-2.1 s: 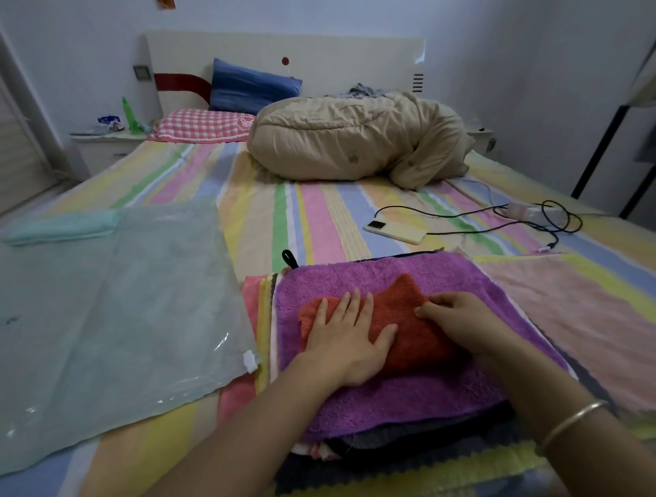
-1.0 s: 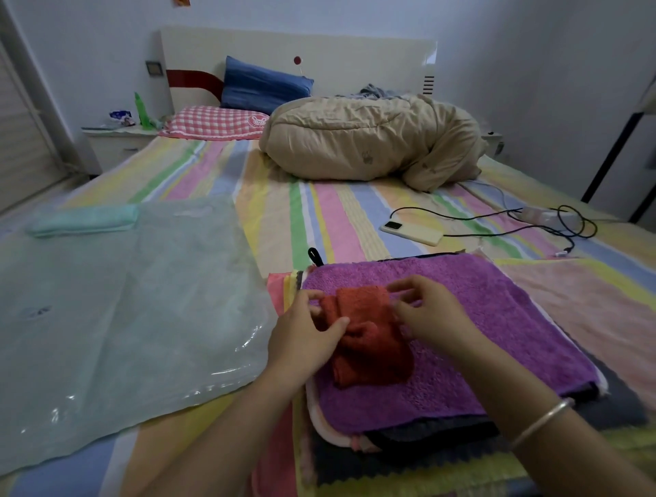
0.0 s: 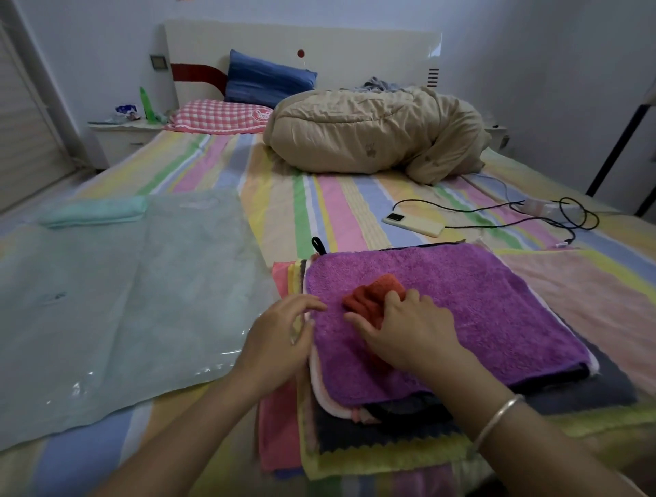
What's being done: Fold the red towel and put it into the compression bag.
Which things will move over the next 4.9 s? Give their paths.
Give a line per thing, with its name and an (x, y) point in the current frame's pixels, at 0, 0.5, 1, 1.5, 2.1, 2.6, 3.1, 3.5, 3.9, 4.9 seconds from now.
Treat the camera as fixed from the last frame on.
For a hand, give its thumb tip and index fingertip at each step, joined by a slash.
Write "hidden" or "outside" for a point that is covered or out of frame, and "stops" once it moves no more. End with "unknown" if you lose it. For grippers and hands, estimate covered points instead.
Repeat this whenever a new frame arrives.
red towel: (373, 305) (362, 303) (311, 302) (338, 305) (131, 374) (135, 357) (166, 247) (188, 233) (175, 221) (151, 202)
clear compression bag: (128, 297) (128, 297) (124, 307) (128, 301) (124, 294) (109, 280) (105, 280) (139, 286) (170, 271) (136, 248)
left hand: (311, 320)/(327, 309) (189, 383)/(194, 342) (145, 390)/(168, 355) (142, 376)/(158, 386) (112, 356)/(146, 319) (101, 304)/(137, 281) (102, 281)/(131, 257) (67, 213)/(84, 210) (117, 221)/(119, 217) (118, 234)/(131, 235)
right hand: (351, 313)/(390, 303) (360, 312)/(376, 284) (313, 288)/(313, 274) (329, 314)/(361, 291) (176, 391)/(148, 347) (102, 329)/(118, 335) (178, 268)/(155, 281) (175, 233)/(192, 240) (187, 237)/(194, 221) (159, 202)/(160, 202)

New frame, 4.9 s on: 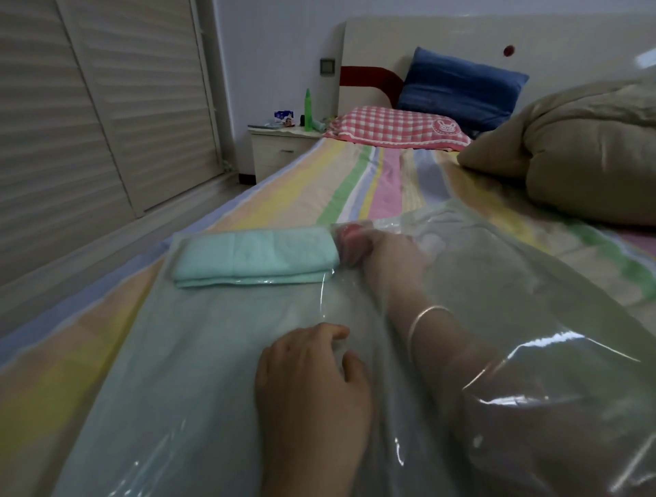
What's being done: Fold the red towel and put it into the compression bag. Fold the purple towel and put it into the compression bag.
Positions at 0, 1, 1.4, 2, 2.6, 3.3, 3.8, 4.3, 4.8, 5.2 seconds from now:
red towel: (355, 244) (349, 245) (344, 247) (363, 245) (367, 257) stops
clear compression bag: (343, 354) (336, 355) (332, 361) (344, 363) hidden hidden hidden hidden hidden hidden
left hand: (351, 352)/(351, 334) (355, 360)/(354, 334) (349, 360)/(346, 328) (346, 353)/(342, 328) outside unknown
right hand: (369, 247)/(366, 245) (352, 284)/(333, 237) (346, 253)/(351, 242) (315, 278)/(321, 239) outside unknown

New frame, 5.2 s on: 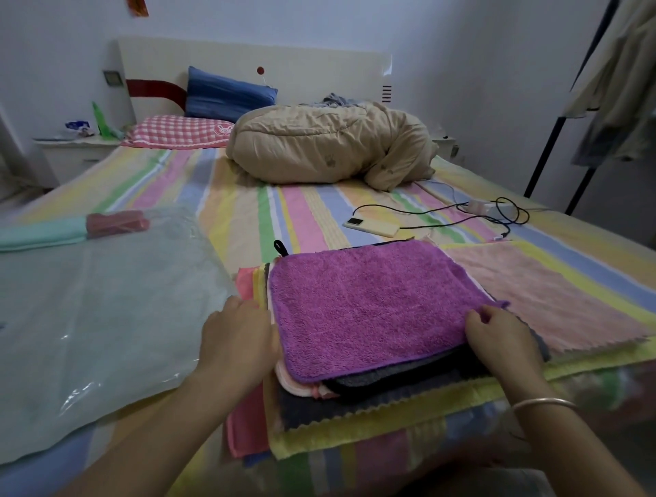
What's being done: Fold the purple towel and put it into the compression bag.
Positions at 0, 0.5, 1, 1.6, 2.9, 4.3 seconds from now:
purple towel: (371, 304) (336, 301) (341, 304) (338, 321) (337, 307) (344, 304)
clear compression bag: (108, 313) (96, 321) stops
left hand: (277, 314)/(265, 329) (293, 299)/(308, 300) (289, 298)/(299, 286) (276, 272)/(279, 273) (359, 336)/(360, 301) (312, 310)/(316, 296)
right hand: (474, 312)/(471, 320) (342, 371)/(326, 346) (317, 373)/(300, 354) (333, 256)/(323, 255) (372, 311)/(346, 295) (411, 288)/(402, 293)

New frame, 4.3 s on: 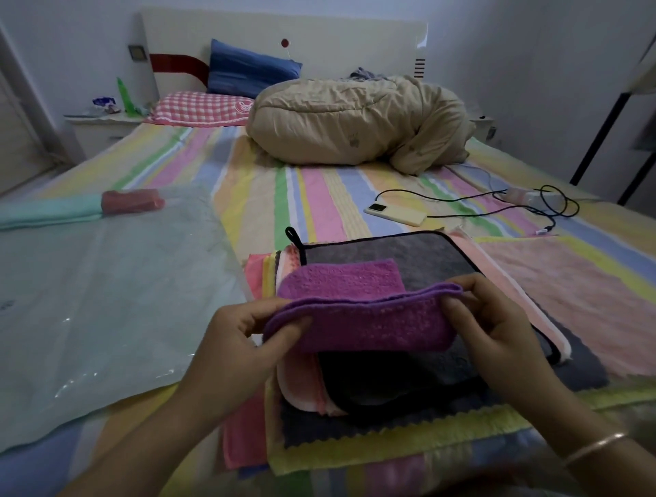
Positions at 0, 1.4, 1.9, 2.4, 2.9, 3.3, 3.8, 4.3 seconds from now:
purple towel: (359, 310) (358, 308) (305, 291) (310, 316) (324, 320) (245, 330) (171, 328) (202, 341)
clear compression bag: (108, 297) (108, 297) (108, 297) (108, 297) (108, 297) (108, 297) (77, 310) (90, 304)
left hand: (320, 316)/(325, 300) (349, 297)/(356, 269) (281, 294)/(283, 303) (289, 302)/(283, 279) (303, 279)/(278, 251) (226, 295)/(249, 315) (86, 414)/(96, 362) (58, 393)/(48, 413)
right hand: (443, 296)/(430, 299) (378, 300)/(397, 254) (273, 350)/(265, 294) (306, 298)/(338, 289) (325, 314)/(348, 256) (258, 320)/(230, 302) (185, 327)/(161, 296) (209, 331)/(196, 307)

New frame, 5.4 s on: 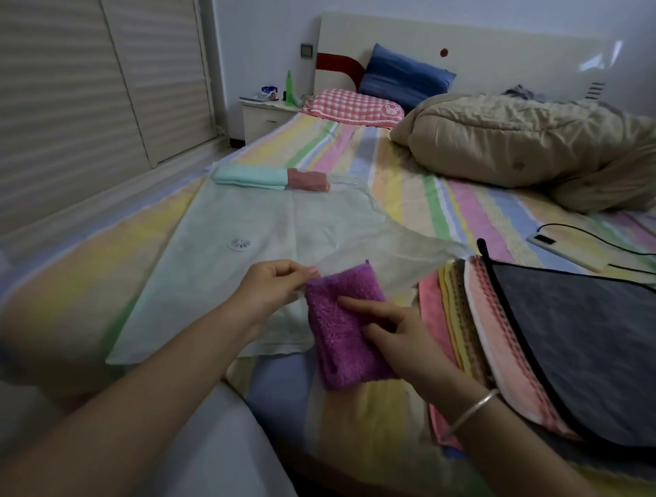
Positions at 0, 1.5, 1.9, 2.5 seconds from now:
purple towel: (346, 328) (348, 218) (341, 193) (326, 174)
left hand: (316, 269)/(317, 278) (324, 180)/(323, 179) (320, 193)/(320, 191) (310, 179)/(315, 181)
right hand: (363, 326)/(339, 300) (343, 250)/(340, 229) (325, 215)/(333, 199) (334, 178)/(327, 185)

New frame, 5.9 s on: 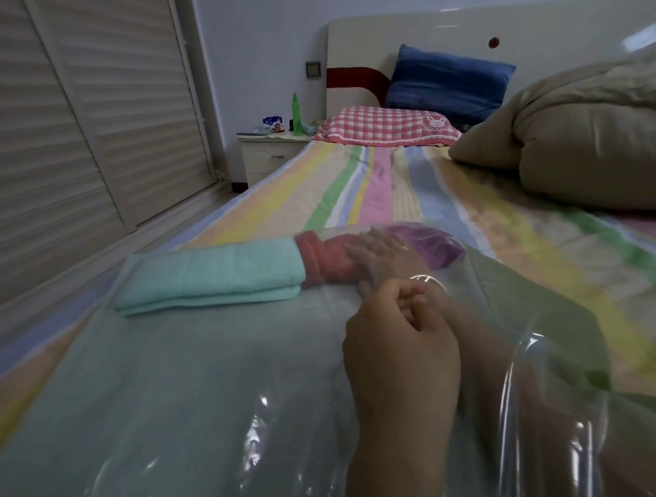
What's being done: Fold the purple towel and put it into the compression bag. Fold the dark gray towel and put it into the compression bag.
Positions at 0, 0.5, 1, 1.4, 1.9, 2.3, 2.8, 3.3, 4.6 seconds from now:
clear compression bag: (308, 364) (331, 406) outside hidden hidden hidden hidden hidden hidden
left hand: (415, 295)/(432, 287) (400, 293)/(403, 278) unknown

